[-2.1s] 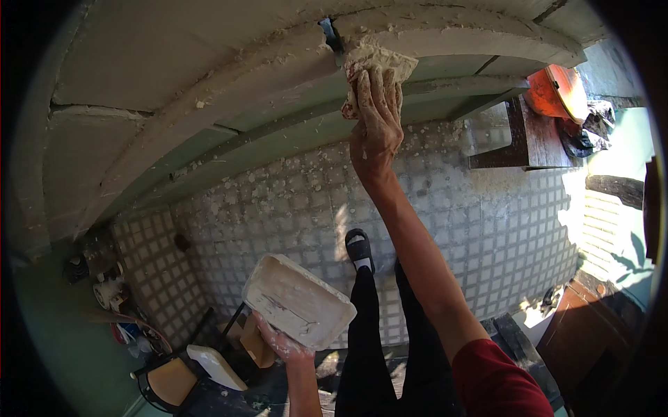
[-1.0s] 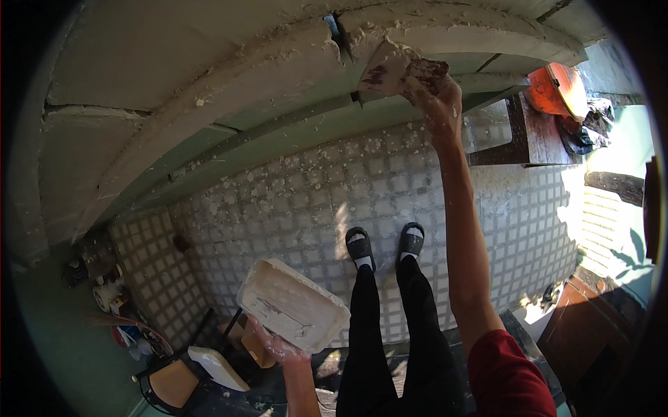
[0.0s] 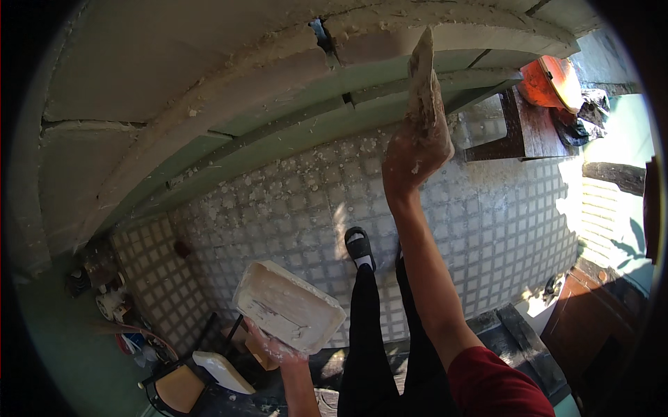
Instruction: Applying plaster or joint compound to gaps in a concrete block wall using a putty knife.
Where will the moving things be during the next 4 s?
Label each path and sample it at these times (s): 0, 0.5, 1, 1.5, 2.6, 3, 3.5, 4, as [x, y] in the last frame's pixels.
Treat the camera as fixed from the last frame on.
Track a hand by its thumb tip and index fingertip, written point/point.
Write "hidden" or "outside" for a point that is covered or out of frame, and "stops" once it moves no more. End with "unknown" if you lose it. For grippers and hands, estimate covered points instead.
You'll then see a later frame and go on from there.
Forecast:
plaster-covered putty knife: [423, 78] [414, 75] [471, 79] [389, 88] [434, 88] [339, 93] [325, 86] [346, 76]
right hand: [409, 107]/[420, 77] [402, 115]/[408, 77] [462, 101]/[468, 78] [398, 116]/[399, 84] [426, 110]/[436, 85] [361, 118]/[361, 93] [345, 122]/[335, 87] [364, 125]/[353, 77]

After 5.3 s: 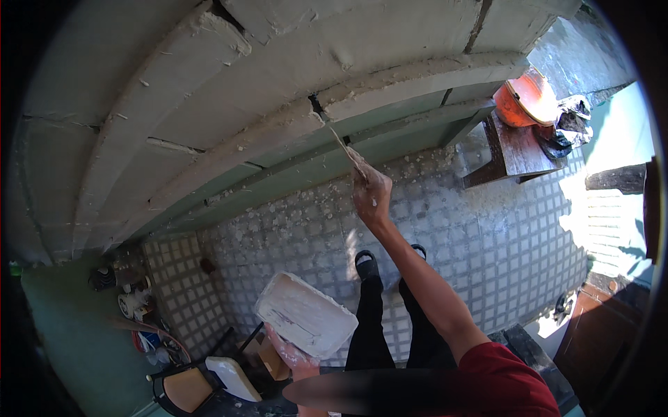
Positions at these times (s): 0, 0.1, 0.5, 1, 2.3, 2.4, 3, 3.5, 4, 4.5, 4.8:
plaster-covered putty knife: [353, 157] [380, 171] [561, 236] [517, 264] [577, 211] [605, 218] [554, 221] [568, 223] [624, 216] [629, 214] [620, 245]
white rectangular plastic plaster tray: [306, 315] [311, 317] [372, 298] [406, 309] [527, 236] [531, 229] [546, 217] [543, 217] [553, 203] [555, 201] [562, 218]
left hand: [265, 326]/[277, 305] [266, 329]/[277, 307] [300, 306]/[337, 274] [297, 303]/[373, 246] [461, 198]/[494, 162] [474, 189]/[499, 157] [511, 182]/[521, 166] [515, 185]/[516, 170] [519, 172]/[526, 152] [524, 169]/[526, 149] [534, 156]/[543, 150]
right hand: [362, 176]/[358, 156] [379, 188]/[379, 172] [574, 303]/[573, 260] [540, 292]/[543, 268] [593, 209]/[591, 154] [624, 200]/[619, 149] [571, 209]/[556, 174] [584, 211]/[565, 188] [631, 229]/[629, 195] [635, 226]/[637, 196] [629, 259]/[634, 253]

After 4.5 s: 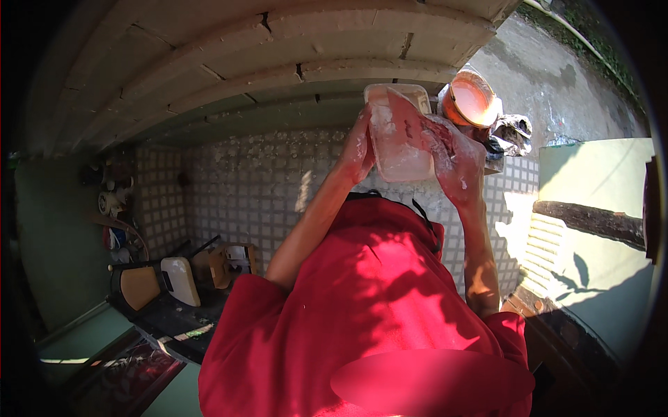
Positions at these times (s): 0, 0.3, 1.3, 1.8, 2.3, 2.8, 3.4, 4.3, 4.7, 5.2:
plaster-covered putty knife: [419, 127] [410, 140] [439, 136] [463, 111] [457, 97] [451, 129] [438, 157] [421, 149] [414, 105] [395, 83]
white rectangular plastic plaster tray: [400, 132] [395, 136] [381, 122] [383, 120] [402, 130] [404, 141] [392, 133] [374, 131] [339, 139] [309, 174]
left hand: [367, 106]/[391, 107] [363, 98]/[392, 106] [340, 95]/[368, 98] [341, 90]/[368, 96] [370, 99]/[387, 104] [376, 109]/[386, 114] [368, 104]/[384, 113] [342, 113]/[359, 116] [311, 130]/[320, 130] [283, 164]/[287, 164]
right hand: [431, 137]/[428, 121] [440, 164]/[420, 144] [458, 167]/[444, 147] [489, 125]/[477, 106] [447, 74]/[436, 55] [442, 115]/[433, 103] [434, 142]/[422, 137] [431, 131]/[421, 126] [424, 114]/[424, 105] [383, 88]/[392, 80]

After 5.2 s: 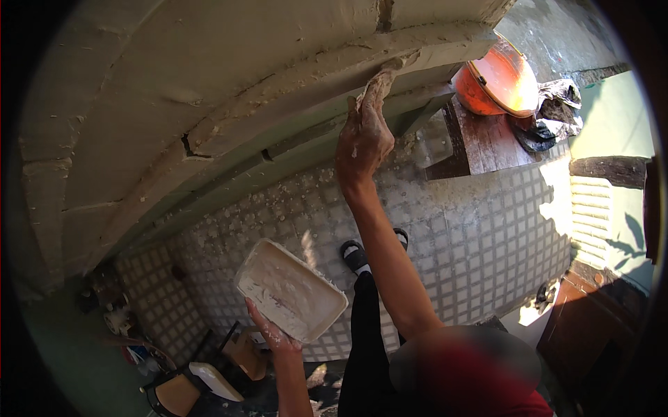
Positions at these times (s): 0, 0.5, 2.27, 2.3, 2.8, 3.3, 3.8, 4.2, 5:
plaster-covered putty knife: [378, 85] [310, 114] [354, 98] [349, 102] [360, 85] [354, 101] [380, 102] [316, 130] [350, 102]
white rectangular plastic plaster tray: [291, 291] [276, 297] [281, 304] [281, 305] [278, 308] [272, 309] [268, 311] stops
left hand: [244, 301]/[256, 282] [232, 305]/[247, 287] [237, 313]/[251, 291] [238, 313]/[251, 291] [234, 317]/[249, 297] unknown
right hand: [358, 103]/[370, 79] [303, 145]/[304, 113] [357, 139]/[353, 107] [357, 141]/[353, 110] [343, 112]/[352, 87] [337, 127]/[355, 101] [357, 128]/[371, 102] [327, 153]/[320, 127] [345, 129]/[337, 107]

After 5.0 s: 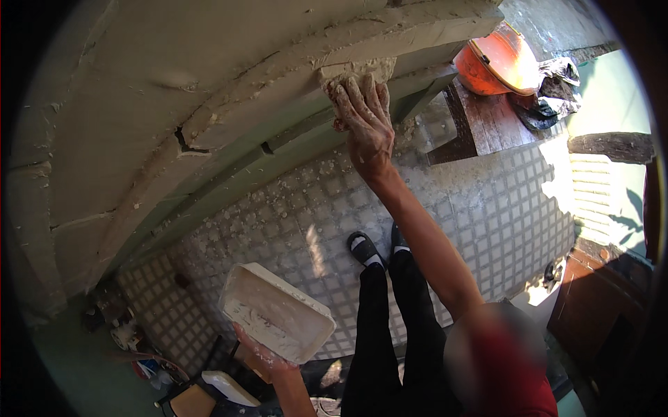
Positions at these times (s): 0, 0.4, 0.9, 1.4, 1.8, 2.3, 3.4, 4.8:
plaster-covered putty knife: [356, 83] [462, 58] [472, 74] [426, 72] [455, 64] [388, 75] [351, 86] [273, 131]
white rectangular plastic plaster tray: [277, 314] [278, 310] [286, 305] [286, 308] [286, 309] [281, 313] [275, 322] [269, 332]
left hand: [233, 336]/[240, 304] [239, 339]/[236, 305] [248, 331]/[239, 304] [267, 340]/[245, 303] [253, 339]/[235, 308] [232, 330]/[241, 303] [233, 342]/[235, 313] [270, 356]/[230, 337]
right hand: [353, 112]/[344, 89] [445, 70]/[461, 48] [462, 96]/[470, 75] [432, 94]/[434, 66] [452, 87]/[456, 69] [387, 95]/[391, 67] [344, 113]/[349, 77] [292, 152]/[277, 122]

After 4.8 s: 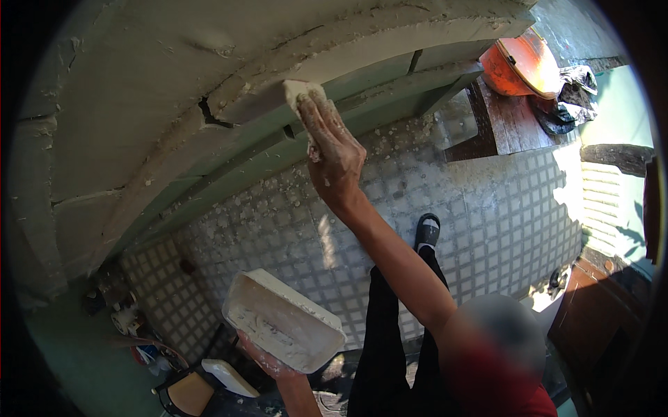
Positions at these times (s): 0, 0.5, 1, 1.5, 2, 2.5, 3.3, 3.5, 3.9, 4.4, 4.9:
plaster-covered putty knife: [307, 107] [351, 79] [509, 79] [491, 32] [507, 63] [488, 66] [506, 40] [433, 69] [485, 44] [473, 42] [511, 42]
white rectangular plastic plaster tray: [284, 321] [289, 315] [331, 313] [382, 313] [380, 314] [381, 314] [364, 325] [365, 328] [359, 328] [361, 329] [373, 326]
left hand: [283, 347]/[241, 326] [293, 338]/[242, 318] [307, 344]/[271, 307] [340, 341]/[332, 305] [338, 340]/[330, 304] [364, 351]/[329, 315] [370, 350]/[316, 329] [357, 354]/[327, 325] [318, 354]/[317, 320] [319, 351]/[315, 321] [399, 344]/[326, 322]
right hand: [324, 131]/[312, 97] [344, 110]/[350, 69] [495, 101]/[506, 72] [473, 44]/[485, 23] [502, 78]/[509, 57] [489, 82]/[493, 51] [487, 71]/[496, 38] [452, 96]/[450, 55] [477, 68]/[490, 35] [468, 71]/[482, 36] [501, 57]/[505, 33]

